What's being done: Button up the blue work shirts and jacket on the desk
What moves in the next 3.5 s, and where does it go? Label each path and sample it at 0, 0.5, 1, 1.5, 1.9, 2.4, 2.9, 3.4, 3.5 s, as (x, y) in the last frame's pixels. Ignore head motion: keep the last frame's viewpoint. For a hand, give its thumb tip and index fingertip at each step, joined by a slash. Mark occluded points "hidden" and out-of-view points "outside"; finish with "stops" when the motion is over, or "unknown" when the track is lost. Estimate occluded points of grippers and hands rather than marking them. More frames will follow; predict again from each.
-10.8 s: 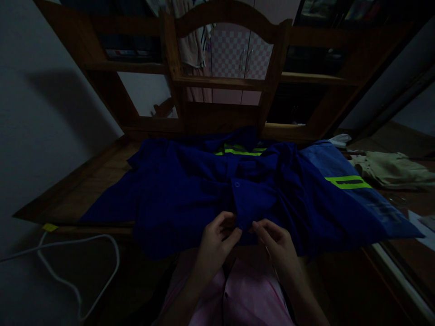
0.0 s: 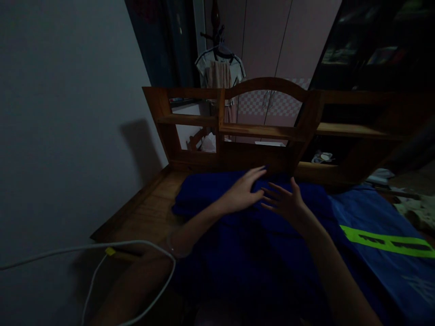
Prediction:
dark blue work jacket with reflective stripes: (251, 235) (261, 236) (254, 237) (256, 243) (256, 243) (262, 235) (260, 232) stops
left hand: (262, 192)/(270, 171) (261, 206)/(260, 193) (191, 211)/(194, 201) (181, 218)/(184, 215) (211, 193)/(215, 187) (240, 182)/(241, 177) (246, 167)/(244, 166) (257, 174)/(250, 171) (261, 172)/(252, 167)
right hand: (286, 183)/(266, 185) (284, 201)/(287, 194) (287, 204)/(289, 199) (289, 205)/(291, 200) (294, 207)/(298, 196) (285, 181)/(276, 172) (280, 176)/(278, 173) (281, 168)/(282, 169) (281, 167)/(282, 168)

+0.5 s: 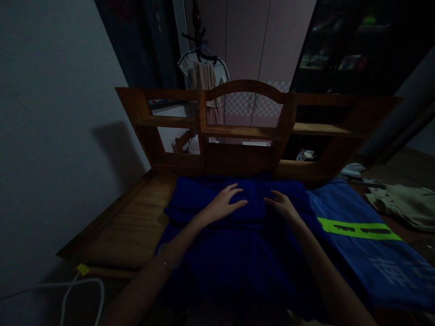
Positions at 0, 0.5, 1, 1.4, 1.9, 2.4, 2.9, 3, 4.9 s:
left hand: (242, 206)/(242, 193) (173, 216)/(178, 205) (163, 224)/(166, 221) (194, 195)/(198, 190) (225, 183)/(226, 177) (230, 168)/(228, 167) (241, 174)/(235, 171) (245, 172)/(237, 167) (239, 179)/(240, 180)
right hand: (266, 199)/(270, 192) (270, 202)/(272, 197) (272, 202)/(274, 198) (276, 205)/(279, 193) (267, 179)/(259, 172) (263, 175)/(261, 172) (264, 167)/(265, 168) (264, 167)/(265, 167) (258, 182)/(256, 183)

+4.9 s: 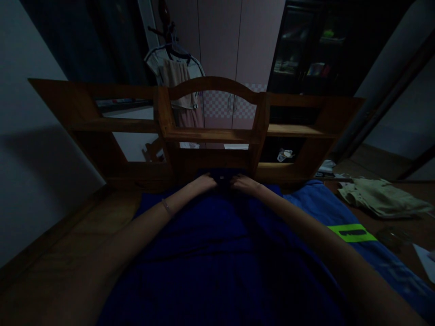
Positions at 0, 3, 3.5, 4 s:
dark blue work jacket with reflective stripes: (217, 252) (228, 317) outside outside
left hand: (214, 188)/(215, 190) outside unknown

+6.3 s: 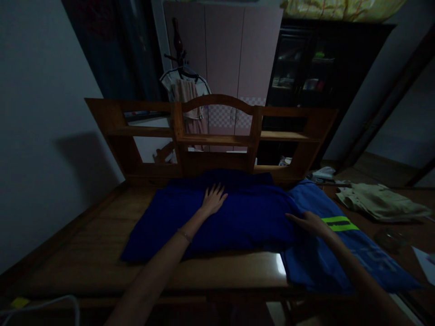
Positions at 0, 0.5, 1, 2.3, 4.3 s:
dark blue work jacket with reflective stripes: (221, 219) (219, 219) (217, 220) (220, 221) (212, 221)
left hand: (227, 195)/(226, 186) (235, 247)/(244, 232) (249, 211)/(255, 203) (225, 201)/(222, 190) (224, 204)/(220, 193)

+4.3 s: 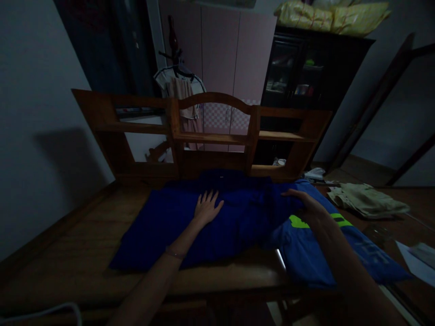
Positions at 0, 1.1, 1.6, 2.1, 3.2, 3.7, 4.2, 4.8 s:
dark blue work jacket with reflective stripes: (214, 220) (181, 245) (179, 252) (171, 260) (167, 260) (170, 260) (170, 260) (168, 268)
right hand: (282, 196)/(286, 197) (105, 246)/(132, 209) (81, 280)/(110, 224) (130, 251)/(130, 231) (210, 217)/(209, 205) (180, 303)/(181, 251) outside/(178, 317) outside

